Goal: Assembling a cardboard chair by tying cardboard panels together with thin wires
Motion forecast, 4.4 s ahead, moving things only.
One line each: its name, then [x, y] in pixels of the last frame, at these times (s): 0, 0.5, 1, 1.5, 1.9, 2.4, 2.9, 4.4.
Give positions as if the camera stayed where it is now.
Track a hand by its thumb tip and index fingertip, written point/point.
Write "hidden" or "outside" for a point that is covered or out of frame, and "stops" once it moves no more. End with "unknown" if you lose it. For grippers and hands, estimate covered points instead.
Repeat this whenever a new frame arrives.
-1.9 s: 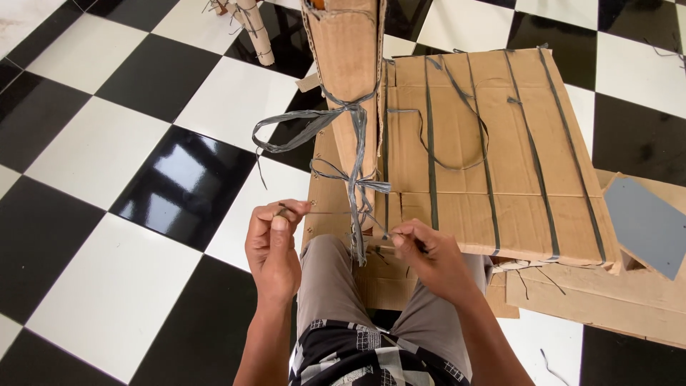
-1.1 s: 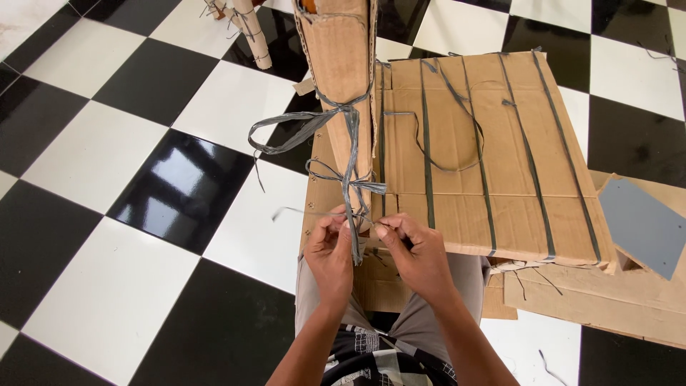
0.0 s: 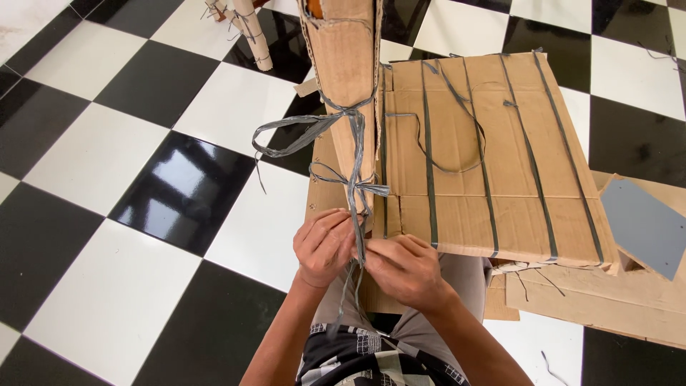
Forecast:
long dark gray plastic tie string: [475, 165] [475, 165] [475, 165] [475, 165] [475, 165] [475, 165] [475, 165] [424, 213]
left hand: [355, 224]/[357, 220] [356, 223]/[356, 221] [351, 223]/[351, 223] [355, 233]/[354, 231] [335, 219]/[338, 217] [343, 207]/[338, 198] [329, 250]/[327, 244] [442, 317]/[447, 289]
right hand: [366, 253]/[362, 256] [374, 232]/[357, 226] [365, 233]/[358, 227] [363, 237]/[362, 238] [387, 230]/[383, 230] [391, 254]/[385, 248] [442, 187]/[450, 167] [406, 238]/[412, 243]

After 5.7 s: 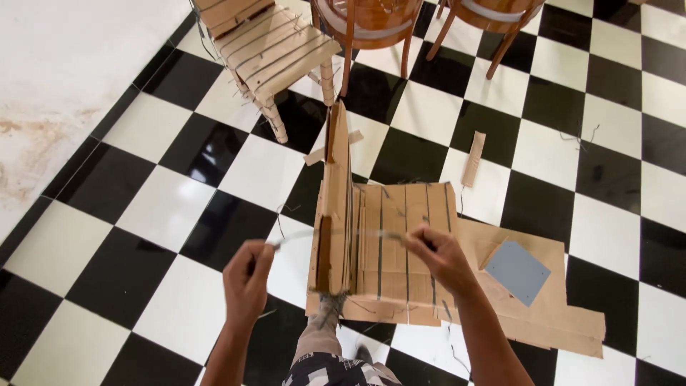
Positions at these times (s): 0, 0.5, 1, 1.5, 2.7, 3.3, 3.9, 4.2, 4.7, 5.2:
long dark gray plastic tie string: [338, 233] [320, 81] [331, 121] [333, 201] [316, 323] [297, 332] [294, 328] [297, 327] [296, 321] [294, 307]
left hand: [273, 248]/[280, 252] [296, 125]/[304, 128] [295, 182]/[305, 184] [293, 257]/[301, 259] [326, 303]/[330, 307] [325, 317]/[329, 320] [331, 315]/[338, 316] [331, 319]/[335, 310] [322, 306]/[322, 306] [305, 281]/[324, 287]
right hand: [406, 242]/[406, 248] [375, 125]/[374, 132] [367, 181]/[360, 184] [350, 268]/[340, 258] [336, 340]/[327, 334] [329, 351]/[326, 345] [325, 304]/[327, 301] [330, 303]/[329, 297] [329, 305]/[326, 298] [322, 300]/[323, 294]

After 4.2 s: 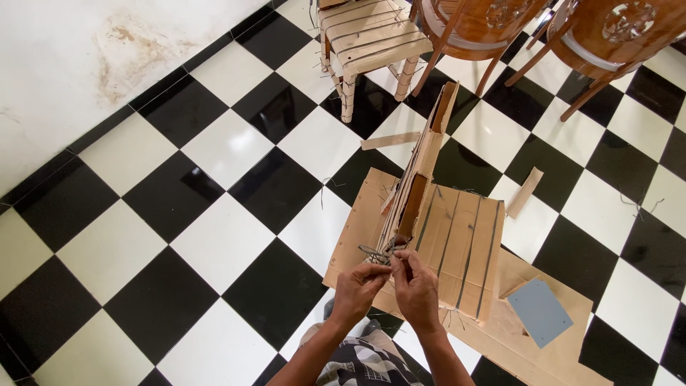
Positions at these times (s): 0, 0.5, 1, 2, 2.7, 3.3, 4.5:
long dark gray plastic tie string: [388, 259] [386, 254] [384, 245] [385, 246] [388, 242] stops
left hand: [389, 277]/[393, 270] [385, 261]/[386, 261] [371, 238]/[386, 248] [375, 245]/[374, 246] [382, 266]/[381, 271] [388, 274]/[384, 276] [397, 240]/[396, 242]
right hand: [393, 262]/[392, 256] [390, 264]/[388, 257] [385, 257]/[385, 253] [399, 258]/[399, 252] [408, 232]/[412, 233] [403, 254]/[398, 247] [395, 249]/[394, 251]

